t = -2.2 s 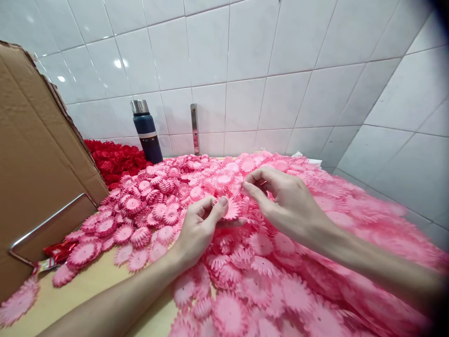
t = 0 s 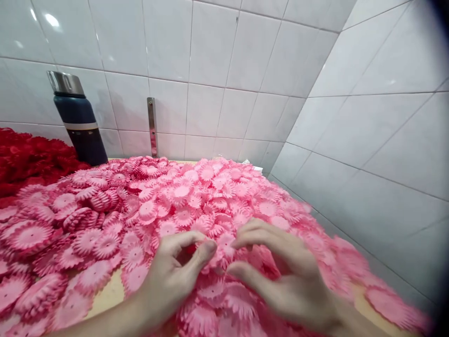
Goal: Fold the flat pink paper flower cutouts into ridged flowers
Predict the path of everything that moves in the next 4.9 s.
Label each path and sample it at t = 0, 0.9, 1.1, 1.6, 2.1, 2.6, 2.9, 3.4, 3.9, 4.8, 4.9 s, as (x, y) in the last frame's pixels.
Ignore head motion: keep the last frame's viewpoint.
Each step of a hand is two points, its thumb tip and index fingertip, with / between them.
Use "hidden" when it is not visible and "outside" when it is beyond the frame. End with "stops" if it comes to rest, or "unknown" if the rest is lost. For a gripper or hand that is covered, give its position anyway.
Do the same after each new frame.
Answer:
left hand: (216, 242)/(212, 268) (223, 248)/(225, 261) (223, 245)/(222, 258) (221, 247)/(209, 266) (224, 254)/(209, 269) (223, 245)/(219, 254) (222, 247)/(215, 265) (232, 263)/(214, 268) (223, 246)/(212, 256) (222, 246)/(215, 263) (223, 248)/(215, 265)
right hand: (231, 263)/(233, 252) (234, 242)/(235, 252) (237, 232)/(240, 242) (239, 243)/(239, 236) (222, 270)/(217, 261) (228, 257)/(221, 248) (226, 262)/(220, 252) (229, 253)/(224, 259) (273, 200)/(271, 189) (227, 261)/(217, 252) (227, 260)/(217, 255)

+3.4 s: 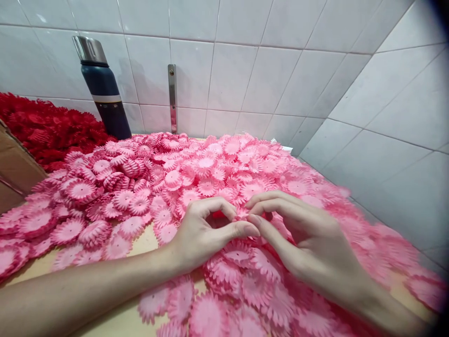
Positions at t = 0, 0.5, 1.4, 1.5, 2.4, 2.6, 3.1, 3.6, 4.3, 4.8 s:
pink paper flower stack: (243, 216) (250, 218) (243, 215) (244, 215) (252, 220) (249, 218) (242, 213) (249, 209) (249, 222) hidden
left hand: (257, 227)/(237, 230) (248, 212)/(235, 221) (247, 212)/(238, 227) (248, 214)/(238, 228) (252, 218)/(237, 226) (247, 213)/(239, 220) (248, 216)/(240, 227) (255, 215)/(245, 224) (245, 215)/(244, 221) (228, 226)/(247, 225)
right hand: (255, 219)/(250, 223) (313, 170)/(309, 159) (252, 225)/(244, 215) (252, 224)/(243, 218) (310, 167)/(302, 170) (280, 190)/(280, 176) (253, 223)/(241, 222) (261, 207)/(258, 213) (293, 179)/(301, 159) (183, 158)/(181, 162)

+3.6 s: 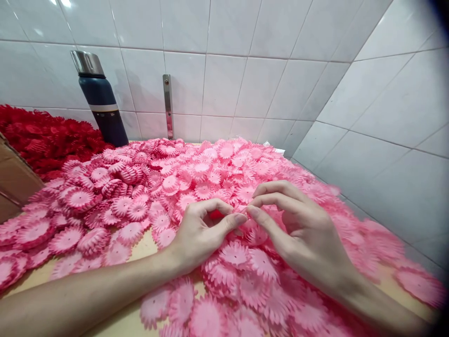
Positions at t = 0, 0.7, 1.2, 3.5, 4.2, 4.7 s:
pink paper flower stack: (242, 212) (243, 223) hidden hidden hidden hidden
ridged pink paper flower: hidden hidden hidden hidden (183, 168) (230, 198)
left hand: (248, 217)/(239, 225) (239, 217)/(239, 223) (223, 228)/(240, 226) (231, 238)/(235, 251) (218, 213)/(220, 197) (223, 201)/(226, 187)
right hand: (253, 209)/(250, 214) (281, 181)/(289, 162) (179, 165)/(177, 168) unknown

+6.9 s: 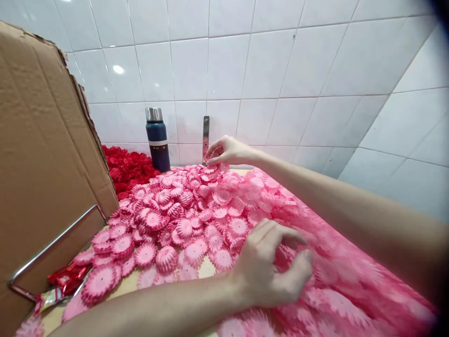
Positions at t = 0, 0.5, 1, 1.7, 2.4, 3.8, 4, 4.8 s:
ridged pink paper flower: hidden hidden hidden (299, 223) (301, 226) (306, 226) (305, 230) (310, 227)
left hand: (309, 257)/(308, 251) (308, 257)/(308, 254) (305, 255)/(305, 251) (305, 243)/(300, 210) (302, 240)/(294, 223) (308, 239)/(302, 243) (289, 228)/(296, 238) (295, 231)/(299, 246)
right hand: (209, 164)/(206, 161) (212, 180)/(207, 177) (206, 166)/(207, 168) (315, 229)/(308, 222) (336, 202)/(335, 206) (320, 234)/(319, 243) (324, 231)/(321, 236) (331, 236)/(338, 247)

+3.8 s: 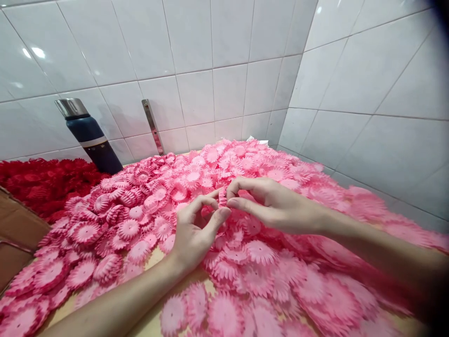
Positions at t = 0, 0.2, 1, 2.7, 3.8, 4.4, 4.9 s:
ridged pink paper flower: (222, 198) (224, 201) (226, 198) (237, 184) hidden hidden hidden
flat pink flower cutouts: hidden hidden hidden (132, 283) (235, 198) (233, 198) (212, 191)
left hand: (226, 209)/(223, 214) (213, 203)/(221, 210) (216, 205)/(221, 217) (144, 274)/(140, 282) (236, 203)/(230, 212) (236, 208)/(231, 213) (206, 190)/(202, 199)
right hand: (228, 202)/(231, 210) (233, 198)/(235, 203) (238, 201)/(245, 208) (245, 187)/(248, 193) (241, 201)/(238, 205) (240, 208)/(238, 207) (259, 163)/(259, 172)

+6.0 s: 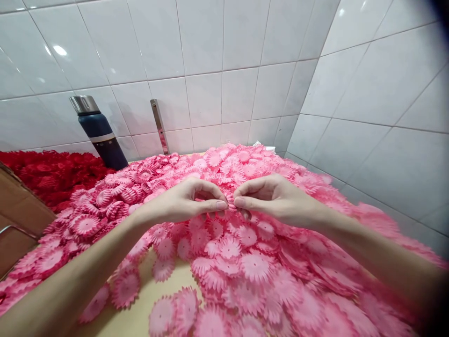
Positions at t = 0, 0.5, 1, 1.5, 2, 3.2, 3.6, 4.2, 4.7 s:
flat pink flower cutouts: (231, 202) (201, 195) (230, 201) (218, 201) (231, 197) (228, 210) (223, 204) (212, 194) (230, 203)
left hand: (230, 208)/(227, 214) (198, 193)/(194, 202) (235, 206)/(226, 212) (215, 205)/(207, 212) (222, 203)/(219, 206) (229, 209)/(223, 216) (222, 208)/(221, 213) (204, 198)/(209, 193) (231, 206)/(227, 209)
right hand: (234, 208)/(234, 212) (251, 177)/(258, 189) (232, 204)/(234, 210) (240, 190)/(247, 200) (234, 197)/(237, 206) (229, 206)/(228, 211) (231, 204)/(236, 210) (244, 180)/(247, 191) (232, 203)/(236, 211)

